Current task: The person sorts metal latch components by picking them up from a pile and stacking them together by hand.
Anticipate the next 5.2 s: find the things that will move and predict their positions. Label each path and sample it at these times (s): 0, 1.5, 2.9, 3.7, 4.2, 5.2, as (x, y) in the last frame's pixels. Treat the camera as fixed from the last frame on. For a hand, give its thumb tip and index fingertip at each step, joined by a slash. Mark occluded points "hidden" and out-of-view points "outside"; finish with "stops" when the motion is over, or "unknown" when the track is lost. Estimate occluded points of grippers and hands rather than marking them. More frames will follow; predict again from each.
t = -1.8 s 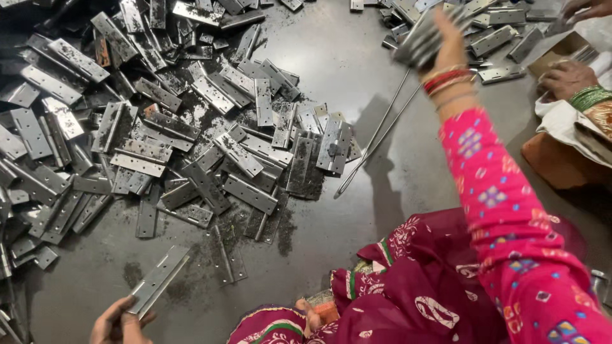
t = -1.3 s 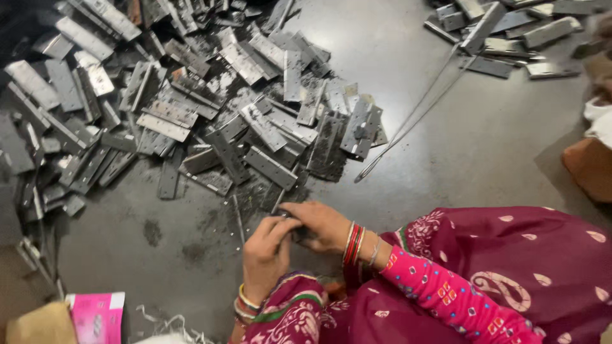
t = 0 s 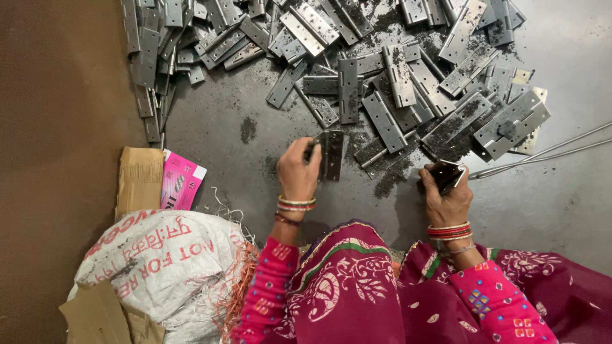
stack of steel hinges: (446, 176) (428, 188) (425, 178) (422, 183) stops
steel hinge: (330, 156) (408, 200) hidden hidden hidden hidden
steel hinge: (348, 91) (348, 91) (310, 132) (400, 163) hidden hidden
steel hinge: hidden hidden hidden hidden (316, 78) (271, 121)
steel hinge: (322, 85) (322, 85) (322, 85) (322, 85) (343, 71) (340, 75)
left hand: (318, 146)/(314, 143) (408, 135)/(403, 130) (292, 138)/(287, 137) (403, 154)/(400, 143) (340, 102)/(337, 84) (266, 122)/(264, 118)
right hand: (424, 170)/(439, 166) (429, 169)/(417, 170) (417, 170)/(414, 162) (423, 169)/(410, 165) (416, 172)/(411, 166) (413, 173)/(409, 169)

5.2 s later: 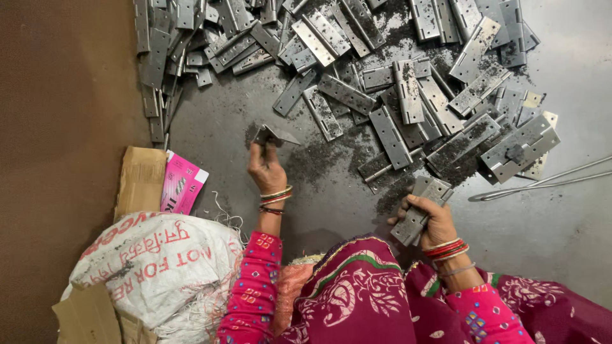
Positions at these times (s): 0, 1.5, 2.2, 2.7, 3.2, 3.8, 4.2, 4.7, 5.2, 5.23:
steel hinge: (390, 137) (393, 154) (362, 132) (333, 149) (437, 211) hidden hidden hidden hidden hidden
steel hinge: (388, 167) (388, 167) (388, 167) (388, 167) (405, 162) (368, 160) (338, 158) (291, 155) (330, 176) (339, 177)
left hand: (271, 138)/(268, 133) (376, 171)/(382, 149) (360, 140)/(360, 133) (330, 136)/(321, 122) (397, 158)/(392, 153) (363, 171)/(360, 166) (332, 163)/(327, 159) (266, 157)/(266, 156) (335, 159)/(335, 152) (347, 165)/(347, 156)
right hand: (413, 197)/(409, 192) (421, 197)/(414, 192) (417, 196)/(410, 196) (421, 192)/(410, 188) stops

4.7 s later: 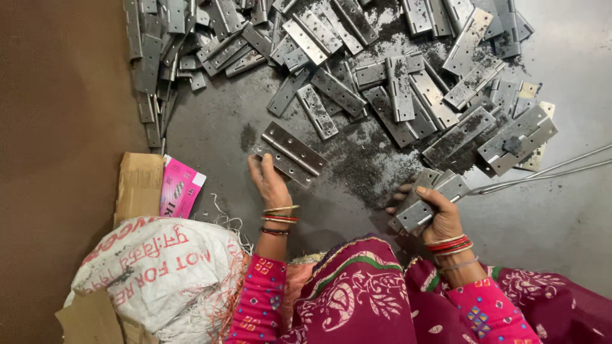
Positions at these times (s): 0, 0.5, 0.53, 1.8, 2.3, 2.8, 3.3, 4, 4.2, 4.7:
stack of steel hinges: (428, 201) (425, 202) (424, 202) (413, 208) (412, 207) (414, 206) (420, 204) (415, 208) stops
steel hinge: (289, 155) (328, 174) (337, 175) hidden hidden hidden hidden hidden hidden hidden
steel hinge: (317, 112) (317, 112) (317, 112) (305, 109) (260, 123) (293, 147) (403, 159) hidden hidden hidden
steel hinge: (338, 93) (338, 93) (338, 93) (338, 93) (338, 93) (338, 93) (338, 93) (335, 102) (332, 98) (321, 84)
left hand: (264, 158)/(263, 157) (332, 158)/(332, 150) (345, 163)/(344, 154) (300, 98)/(295, 99) (254, 126)/(249, 121) (271, 131)/(292, 126) (411, 169)/(412, 161) (336, 115)/(329, 103) (334, 115)/(327, 104) (316, 96)/(311, 92)
right hand: (422, 191)/(413, 179) (422, 189)/(410, 179) (424, 188)/(409, 179) (409, 199)/(395, 184) (406, 199)/(393, 184) (412, 194)/(398, 180) (440, 185)/(412, 176) (422, 196)/(400, 181) (421, 196)/(399, 181) (416, 196)/(394, 181)

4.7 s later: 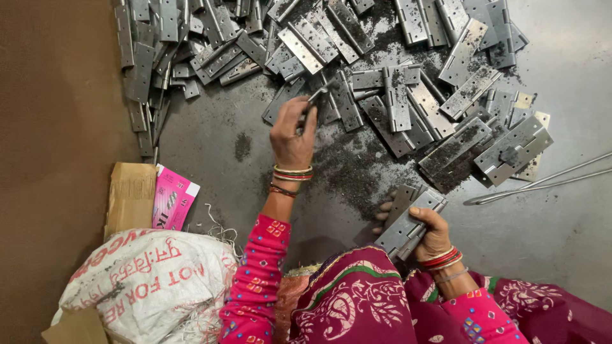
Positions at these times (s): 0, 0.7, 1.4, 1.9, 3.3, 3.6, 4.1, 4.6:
stack of steel hinges: (409, 222) (409, 223) (432, 256) (497, 292) (506, 265) outside hidden hidden
steel hinge: (318, 96) (279, 131) (411, 234) hidden hidden hidden hidden hidden
large steel hinge: (513, 151) (513, 151) (513, 151) (513, 151) (513, 151) (513, 151) (513, 151) (520, 166)
left hand: (313, 108)/(307, 104) (270, 119)/(267, 127) (423, 237)/(422, 215) (476, 315)/(490, 239) (506, 314)/(502, 249) (559, 288)/(566, 235) (467, 227)/(469, 201) (537, 140)/(527, 119)
right hand: (415, 209)/(392, 194) (416, 209)/(391, 195) (440, 238)/(423, 231) (441, 316)/(512, 258) (513, 256)/(481, 234) outside outside (502, 194)/(508, 185)

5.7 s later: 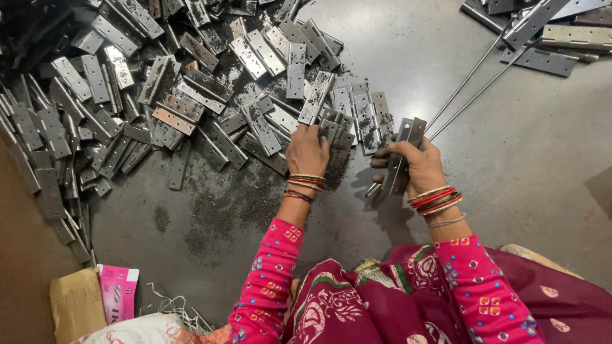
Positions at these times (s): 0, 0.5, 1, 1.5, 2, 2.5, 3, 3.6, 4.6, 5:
large steel hinge: (404, 156) (403, 155) (402, 155) (396, 159) (385, 163) (377, 167) (374, 179) (373, 181) (368, 173) (390, 167)
steel hinge: hidden hidden (315, 142) (296, 173) (302, 182) (316, 185) (375, 174) hidden hidden hidden
dusty steel hinge: (335, 161) (335, 161) (335, 161) (335, 161) (335, 161) (335, 161) (339, 163) (342, 175) (339, 180) hidden
left hand: (329, 137)/(316, 129) (334, 143)/(319, 135) (323, 133)/(319, 131) (302, 171)/(298, 166) (287, 160)/(289, 161) (315, 161)/(317, 158) (330, 158)/(317, 156) (336, 158)/(330, 158) (328, 173)/(329, 169) (331, 130)/(320, 118)
right hand: (396, 143)/(394, 140) (393, 142)/(394, 140) (393, 142)/(396, 134) (392, 141)/(394, 135) (367, 152)/(370, 151) (367, 149)/(368, 148) (362, 165)/(363, 158) (361, 167)/(363, 158) (355, 156)/(355, 149) (383, 139)/(381, 142)

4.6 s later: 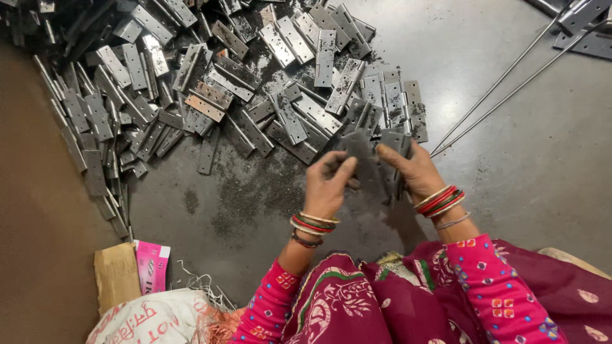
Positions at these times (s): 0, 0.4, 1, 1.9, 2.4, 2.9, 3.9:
large steel hinge: (395, 164) (418, 159) (425, 155) (408, 161) (389, 172) (389, 170) (384, 172)
steel hinge: (361, 117) (363, 117) (343, 148) (317, 175) (389, 166) (387, 167) hidden
steel hinge: (288, 118) (288, 118) (288, 118) (288, 118) (283, 109) (279, 112) (358, 165)
left hand: (353, 163)/(355, 159) (359, 120)/(347, 107) (334, 149)/(328, 148) (319, 151)/(319, 149) (299, 111)/(270, 103) (272, 105)/(266, 99) (344, 148)/(341, 136)
right hand: (382, 147)/(382, 139) (413, 130)/(410, 133) (419, 125)/(415, 130) (401, 134)/(399, 137) (380, 150)/(376, 151) (379, 152)/(377, 154) (376, 156)/(369, 152)

